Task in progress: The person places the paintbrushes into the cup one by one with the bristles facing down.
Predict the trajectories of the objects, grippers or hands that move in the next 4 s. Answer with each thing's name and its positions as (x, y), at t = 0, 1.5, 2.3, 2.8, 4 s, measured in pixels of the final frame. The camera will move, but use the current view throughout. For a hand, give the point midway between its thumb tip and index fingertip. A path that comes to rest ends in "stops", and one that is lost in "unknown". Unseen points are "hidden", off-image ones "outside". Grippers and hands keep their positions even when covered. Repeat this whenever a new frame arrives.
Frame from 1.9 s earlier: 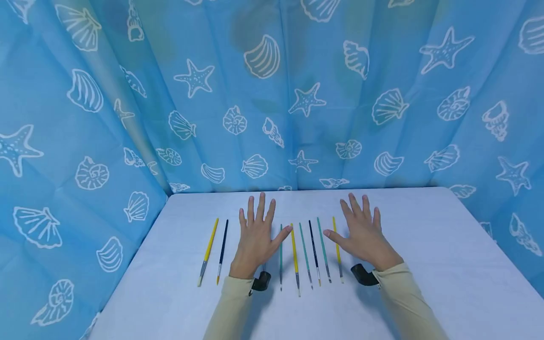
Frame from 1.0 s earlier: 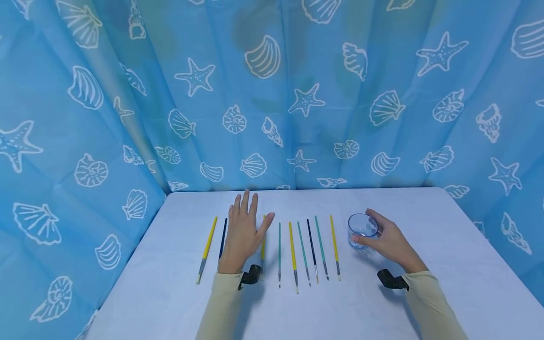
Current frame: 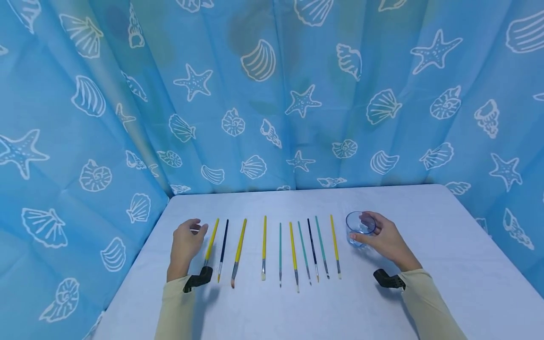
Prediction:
thick yellow paintbrush with pale bristles: (209, 250) (209, 249) (232, 228) (258, 215) (306, 192)
left hand: (211, 221) (216, 238) (235, 217) (259, 206) (305, 187)

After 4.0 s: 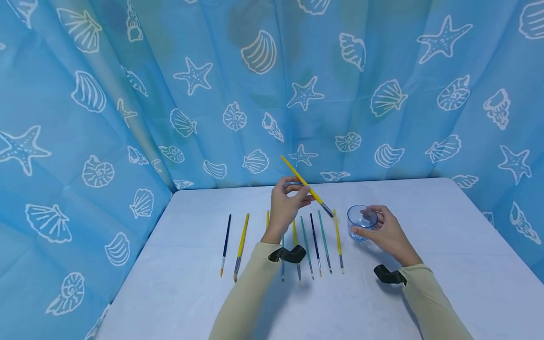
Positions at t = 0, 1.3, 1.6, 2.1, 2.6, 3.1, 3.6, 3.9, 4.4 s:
thick yellow paintbrush with pale bristles: (309, 187) (348, 193) (350, 196) stops
left hand: (308, 182) (347, 187) (349, 190) (352, 193) (352, 197) (346, 196) (314, 195) (284, 194) (249, 195)

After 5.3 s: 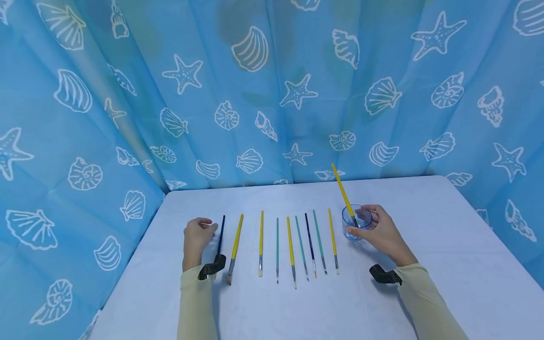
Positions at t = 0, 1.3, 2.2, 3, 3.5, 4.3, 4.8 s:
dark blue paintbrush: (219, 246) (219, 248) (222, 223) (250, 214) (267, 206) (299, 191) (319, 191)
left hand: (221, 222) (229, 237) (226, 213) (249, 199) (264, 193) (294, 179) (314, 179)

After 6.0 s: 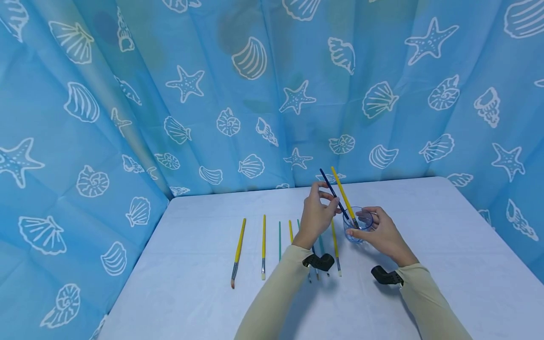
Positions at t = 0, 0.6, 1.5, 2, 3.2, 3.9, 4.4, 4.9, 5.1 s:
yellow paintbrush with brown bristles: (239, 252) (239, 252) (239, 252) (239, 252) (239, 252) (239, 250) (239, 249) (239, 241) (244, 237)
left hand: (336, 190) (340, 194) (333, 198) (313, 199) (243, 218) (246, 235) (245, 233) (241, 221) (245, 217)

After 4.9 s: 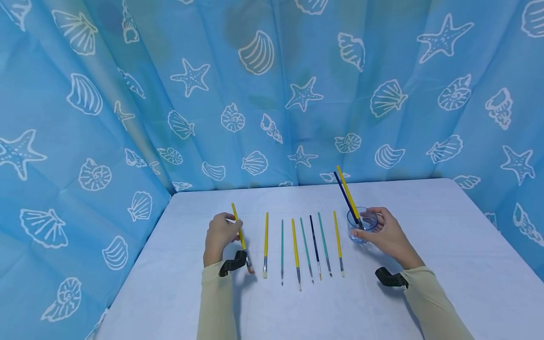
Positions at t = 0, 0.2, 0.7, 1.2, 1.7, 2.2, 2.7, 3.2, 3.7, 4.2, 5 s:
yellow paintbrush with brown bristles: (242, 239) (247, 235) (263, 220) (285, 211) (303, 199) (319, 193) (332, 193) (340, 199) (342, 202) stops
left hand: (244, 219) (248, 214) (258, 201) (276, 195) (292, 184) (308, 178) (324, 178) (334, 185) (339, 190) (340, 191) (309, 197)

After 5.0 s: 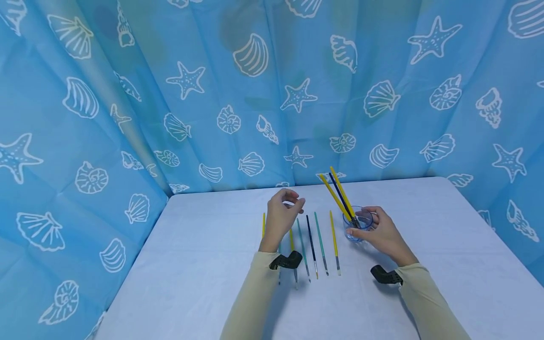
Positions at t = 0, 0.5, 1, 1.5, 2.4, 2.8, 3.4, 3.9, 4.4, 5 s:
slim yellow paintbrush with white bristles: (264, 230) (264, 230) (264, 230) (264, 230) (252, 243) (246, 245) (244, 230) (258, 218) (275, 208) (295, 201)
left hand: (305, 197) (276, 205) (258, 211) (262, 223) (268, 232) (262, 232) (255, 214) (264, 201) (275, 197) (292, 191)

